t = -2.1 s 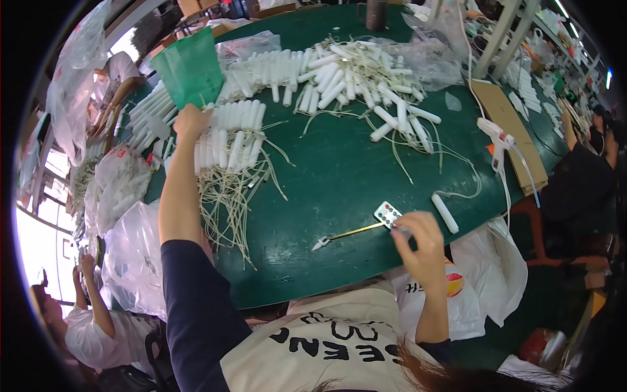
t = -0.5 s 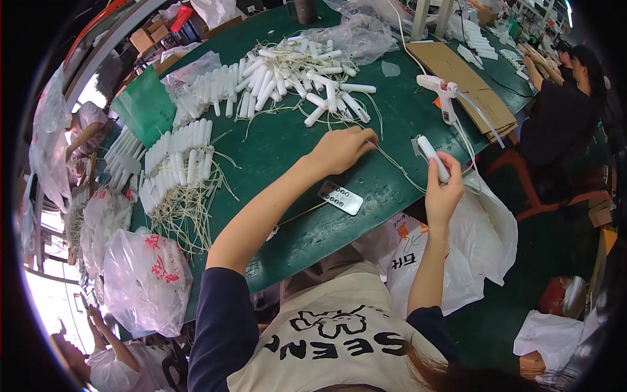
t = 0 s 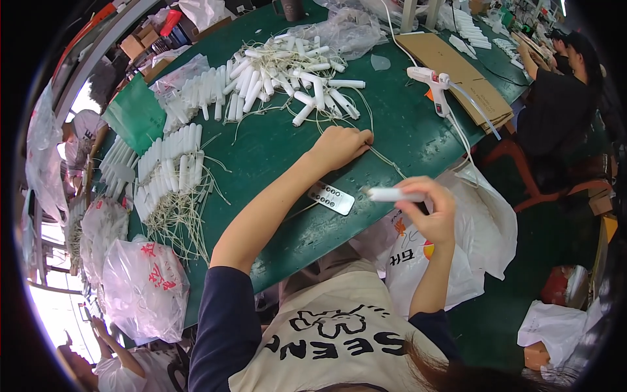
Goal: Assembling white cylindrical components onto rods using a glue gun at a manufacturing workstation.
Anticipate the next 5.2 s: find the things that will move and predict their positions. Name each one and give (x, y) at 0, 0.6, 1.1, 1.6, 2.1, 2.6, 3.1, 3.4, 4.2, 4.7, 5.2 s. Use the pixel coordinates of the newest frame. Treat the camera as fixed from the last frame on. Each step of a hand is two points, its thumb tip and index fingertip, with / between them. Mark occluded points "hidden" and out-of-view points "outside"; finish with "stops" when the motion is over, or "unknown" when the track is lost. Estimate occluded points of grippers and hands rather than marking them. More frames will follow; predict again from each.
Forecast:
white tube with wire: (395, 195) (390, 185) (385, 177) (377, 177) (377, 177) (377, 177) (377, 177) (395, 174) stops
white tube with wire: hidden hidden hidden hidden hidden hidden hidden (301, 113) (262, 127) (271, 125) (173, 49)
small yellow battery: hidden hidden hidden (329, 122) (325, 127) (321, 122) (324, 133) (277, 109) (169, 137) (164, 111) (160, 68)
left hand: (366, 146)/(364, 142) (355, 125)/(353, 123) (334, 120)/(331, 116) (337, 125)/(334, 119) (336, 132)/(334, 122) (342, 128)/(342, 120) (335, 135)/(337, 130) (291, 107)/(289, 103) (178, 118)/(172, 121) (272, 130)/(262, 126) (174, 51)/(182, 45)
right hand: (401, 199)/(409, 186) (391, 193)/(399, 185) (387, 183)/(394, 171) (363, 138)/(367, 111) (356, 127)/(354, 122) (359, 128)/(358, 124) (372, 122)/(372, 118) (404, 142)/(407, 133) (395, 176)/(435, 150) (430, 169)/(451, 165) (422, 177)/(428, 170)

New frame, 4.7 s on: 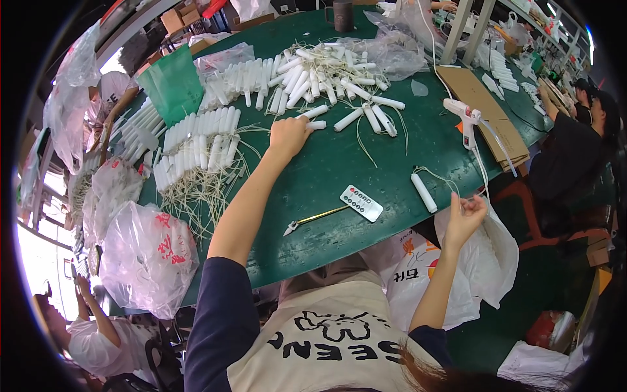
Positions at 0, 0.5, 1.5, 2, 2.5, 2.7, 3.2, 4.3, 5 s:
thin brass rod with white tip: (316, 218) (316, 218) (316, 218) hidden hidden hidden hidden (330, 254) (340, 256)
white tube with wire: (423, 192) (423, 192) (480, 217) (390, 262) (381, 264) (372, 261) (371, 257) (375, 254) (354, 260)
white tube with wire: (313, 125) (264, 24) (317, 120) stops
small yellow battery: (222, 83) (239, 39) (307, 156) (344, 221) hidden hidden hidden hidden hidden
left hand: (313, 130)/(304, 124) (260, 28)/(265, 25) (310, 107)/(307, 106) (335, 206)/(349, 182) (364, 246)/(385, 226) (375, 253)/(382, 222) (359, 240)/(386, 217) (356, 245)/(355, 241) (343, 257)/(352, 259)
right hand: (453, 194)/(471, 194) (444, 200)/(451, 195) (481, 224)/(488, 213) (381, 273)/(389, 255) (361, 271)/(376, 251) (355, 270)/(368, 250) (356, 266)/(369, 249) (362, 260)/(372, 243) (365, 229)/(373, 215)

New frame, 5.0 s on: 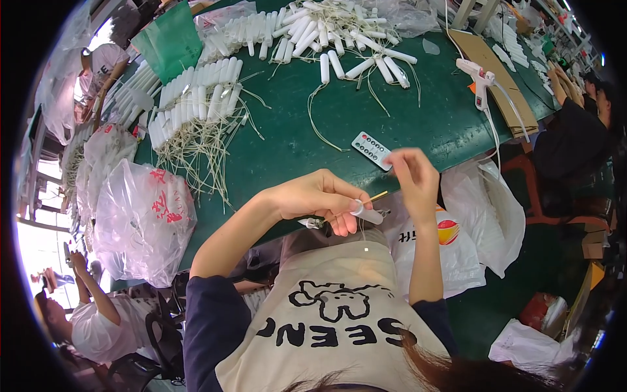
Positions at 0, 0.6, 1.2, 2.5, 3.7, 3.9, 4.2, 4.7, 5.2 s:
small remote control: (372, 151) (372, 152) (397, 170) (396, 136) (400, 146) stops
white tube with wire: (366, 213) (366, 219) (366, 219) (364, 217) (393, 175) (379, 183) (346, 192) (336, 187) (353, 162)
left hand: (357, 207)/(366, 211) (358, 216)/(366, 220) (358, 215)/(366, 219) (355, 216)/(366, 219) (328, 164)/(325, 160) (340, 153)/(334, 152) (347, 160)/(343, 191) (337, 150)/(339, 189) (341, 181)/(338, 167)
right hand: (379, 178)/(388, 164) (368, 159)/(380, 147) (398, 154)/(392, 167) (397, 133)/(404, 140) (390, 188)/(390, 175) (382, 194)/(384, 178) (359, 198)/(347, 178) (363, 189)/(344, 175) (350, 177)/(351, 164)

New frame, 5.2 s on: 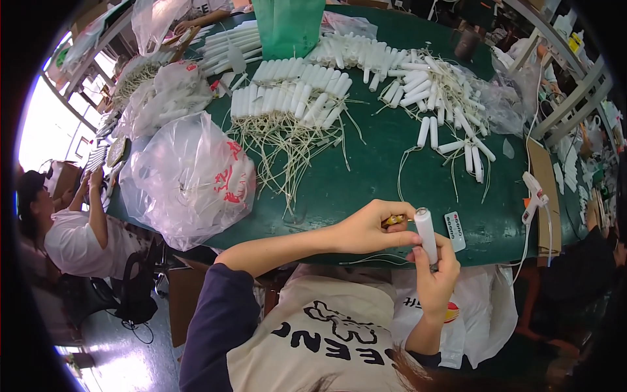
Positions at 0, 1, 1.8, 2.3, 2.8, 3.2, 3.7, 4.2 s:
white tube with wire: (426, 235) (289, 42) hidden hidden hidden hidden hidden hidden
white tube with wire: (477, 163) (477, 163) (477, 163) (477, 163) (482, 175) (494, 182) (493, 170) (531, 187)
white tube with wire: (468, 158) (468, 158) (468, 158) (468, 158) (473, 173) (487, 190) stops
small yellow battery: (394, 220) hidden hidden hidden (379, 122) (392, 150) (387, 156) (393, 167)
left hand: (414, 249)/(414, 234) (289, 53)/(275, 50) (304, 76)/(286, 69) (353, 51)/(335, 53) (397, 125)/(379, 123) (409, 155)/(393, 150) (405, 165)/(388, 158) (410, 176)/(392, 168)
right hand: (419, 246)/(423, 235) (449, 223)/(442, 219) (442, 242)/(442, 238) (482, 187)/(488, 184) (483, 182)/(486, 180) (494, 190)/(497, 179) (495, 183)/(495, 175) (518, 187)/(527, 184)

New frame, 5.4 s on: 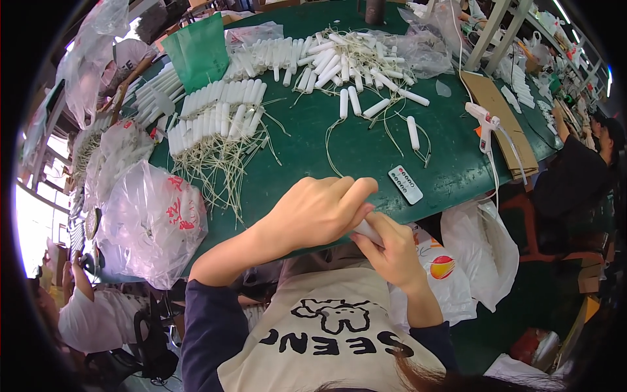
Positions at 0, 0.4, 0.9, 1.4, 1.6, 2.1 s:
thin brass rod with white tip: (329, 203) (329, 203) (329, 203) (329, 203) (329, 203) (357, 201)
white tube with wire: (366, 230) (367, 224) (365, 220) (356, 225) (386, 218) (386, 221)
small yellow battery: hidden hidden (350, 204) (374, 202) (382, 201) (379, 207)
left hand: (359, 207)/(365, 188) (374, 219)/(359, 164) (343, 195)/(364, 173) (353, 197)/(370, 171) (343, 188)/(341, 173) (355, 203)/(357, 205)
right hand: (355, 235)/(359, 215) (354, 229)/(358, 211) (357, 229)/(361, 210) (354, 231)/(356, 211) (371, 221)/(378, 206) (374, 223)/(380, 206)

